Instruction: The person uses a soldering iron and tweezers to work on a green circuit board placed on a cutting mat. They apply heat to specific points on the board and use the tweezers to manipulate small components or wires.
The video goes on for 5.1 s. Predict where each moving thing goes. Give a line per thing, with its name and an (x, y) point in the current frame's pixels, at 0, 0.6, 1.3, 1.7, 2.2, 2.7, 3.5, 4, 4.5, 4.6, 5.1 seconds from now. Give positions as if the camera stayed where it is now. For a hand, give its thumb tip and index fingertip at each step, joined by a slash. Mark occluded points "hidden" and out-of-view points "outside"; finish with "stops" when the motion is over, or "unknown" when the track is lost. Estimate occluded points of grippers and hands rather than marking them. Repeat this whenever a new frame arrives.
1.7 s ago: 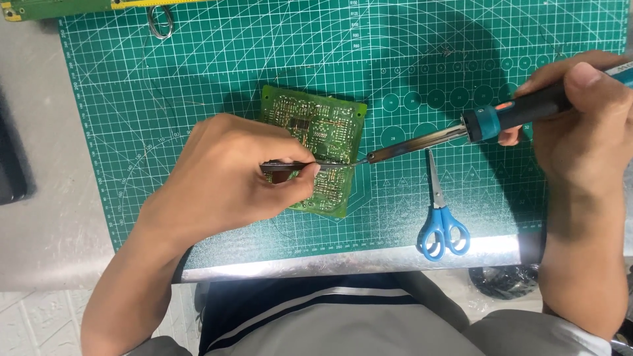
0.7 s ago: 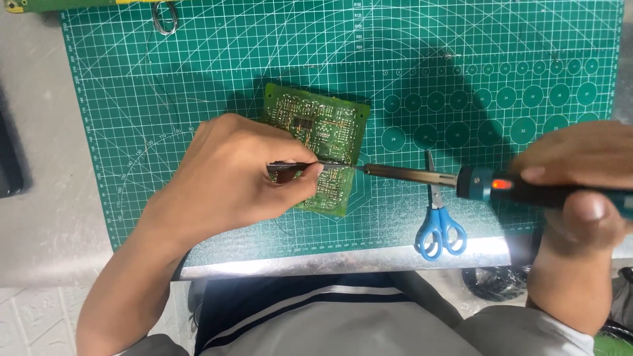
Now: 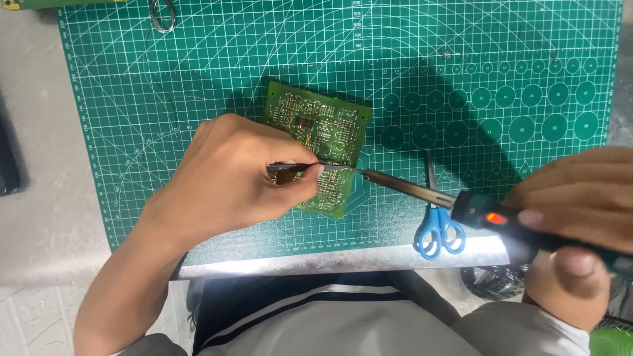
teal and black soldering iron: (492, 218) (503, 146) (495, 117) (489, 110) (501, 105) (502, 106) (500, 107) (495, 112) stops
left hand: (317, 171)/(314, 183) (320, 172)/(314, 186) (322, 167)/(300, 187) (321, 164)/(302, 182) (322, 166)/(302, 186) (315, 170)/(301, 190) (319, 169)/(305, 193) (320, 170)/(313, 185) stops
right hand: (580, 265)/(528, 218) (583, 108)/(536, 124) (554, 70)/(529, 100) (539, 62)/(512, 94) (555, 56)/(518, 88) (558, 58)/(530, 88) (554, 63)/(533, 83) (552, 67)/(529, 88) (549, 66)/(524, 89) (548, 66)/(524, 88) (547, 64)/(531, 87)

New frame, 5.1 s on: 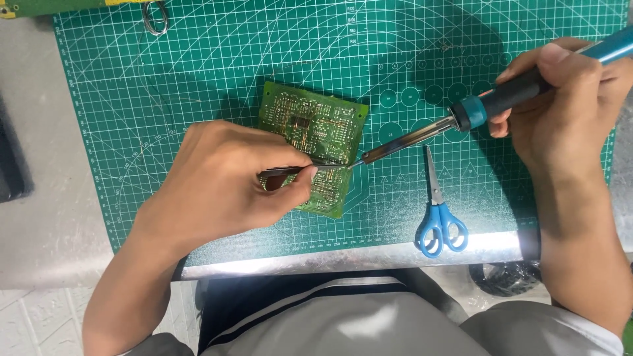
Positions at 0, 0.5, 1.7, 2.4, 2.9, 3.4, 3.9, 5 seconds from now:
teal and black soldering iron: (492, 103) (492, 104) (490, 103) (492, 103) (494, 103) (494, 103) (495, 114) (493, 119)
left hand: (311, 171)/(306, 185) (311, 169)/(305, 190) (312, 170)/(304, 189) (311, 171)/(305, 187) (313, 172)/(304, 189) (311, 172)/(303, 189) (312, 170)/(306, 190) (311, 170)/(297, 195)
right hand: (546, 54)/(530, 78) (546, 52)/(520, 88) (547, 52)/(527, 84) (547, 55)/(529, 81) (548, 55)/(536, 77) (550, 54)/(532, 77) (554, 67)/(526, 92) (553, 69)/(525, 102)

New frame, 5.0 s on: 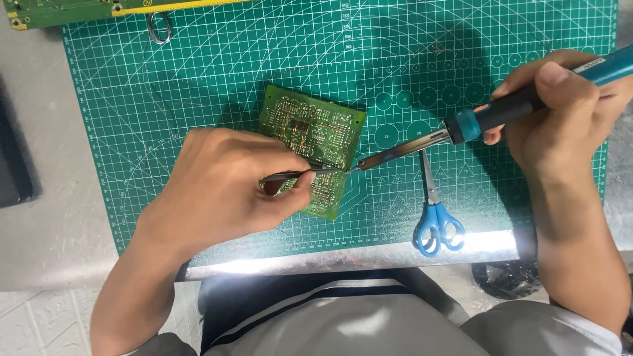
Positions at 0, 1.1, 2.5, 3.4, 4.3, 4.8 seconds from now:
teal and black soldering iron: (486, 119) (480, 100) (492, 96) hidden hidden hidden
metal tweezers: (301, 173) (303, 174) (296, 172) (296, 131) (372, 129) (355, 186)
left hand: (307, 170)/(295, 194) (308, 169)/(299, 190) (305, 171)/(299, 188) (292, 150)/(300, 124) (352, 219)/(334, 129) (311, 213)/(305, 104)
right hand: (541, 69)/(516, 102) (523, 46)/(485, 84) (542, 45)/(509, 79) outside (380, 165)/(371, 136) (347, 185)/(334, 160)

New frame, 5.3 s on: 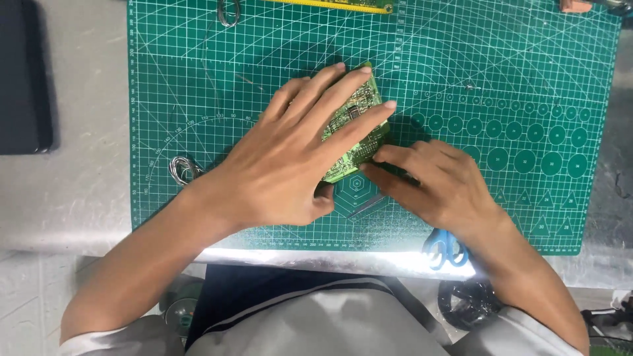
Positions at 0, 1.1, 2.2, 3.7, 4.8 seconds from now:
metal tweezers: (378, 198) (372, 185) (382, 200) (444, 157) (442, 173)
small green circuit board: (336, 129) (335, 127) (335, 134) (341, 145) (344, 147)
left hand: (325, 197)/(388, 106) (346, 188)/(380, 107) (336, 176)/(377, 100) (337, 224)/(368, 169) (344, 226)/(371, 171)
right hand: (363, 170)/(372, 165) (367, 182)/(366, 163) (383, 188)/(384, 162) (398, 172)/(409, 176) (397, 174)/(398, 160)

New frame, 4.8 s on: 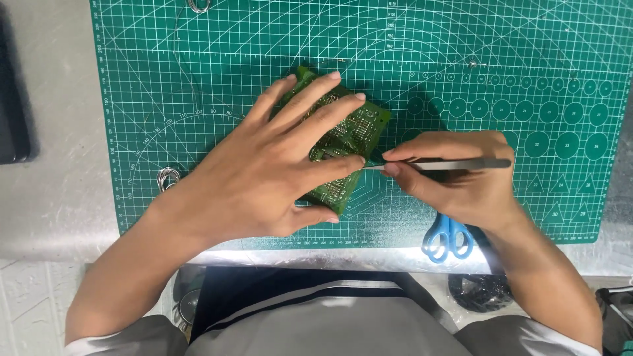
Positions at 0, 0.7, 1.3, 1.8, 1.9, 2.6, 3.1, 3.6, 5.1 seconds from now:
metal tweezers: (438, 165) (453, 164) (473, 164) (458, 163) (460, 163) (443, 190) (386, 169) (452, 163) (428, 165)
left hand: (333, 226)/(359, 166) (353, 220)/(371, 152) (354, 217)/(369, 151) (353, 216)/(366, 154) (353, 216)/(366, 154) (352, 216)/(365, 154) (352, 214)/(357, 157) (352, 215)/(358, 156) (346, 211)/(352, 154)
right hand: (389, 167)/(389, 152) (406, 160)/(405, 149) (418, 160)/(422, 154) (409, 164)/(407, 146) (409, 161)/(408, 145) (398, 174)/(396, 169) (398, 193)/(385, 177) (403, 169)/(403, 155) (378, 171)/(383, 153)

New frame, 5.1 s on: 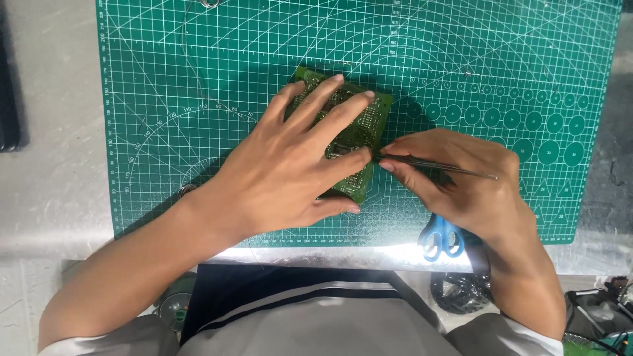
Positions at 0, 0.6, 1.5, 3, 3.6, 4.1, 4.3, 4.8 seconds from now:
metal tweezers: (435, 165) (435, 171) (431, 181) (453, 170) (449, 167) (452, 166) (451, 169) (453, 171)
right hand: (387, 170)/(393, 153) (389, 174)/(391, 160) (400, 178)/(384, 168) (403, 174)/(408, 160) (398, 173)/(403, 156) (402, 170)/(409, 155) stops

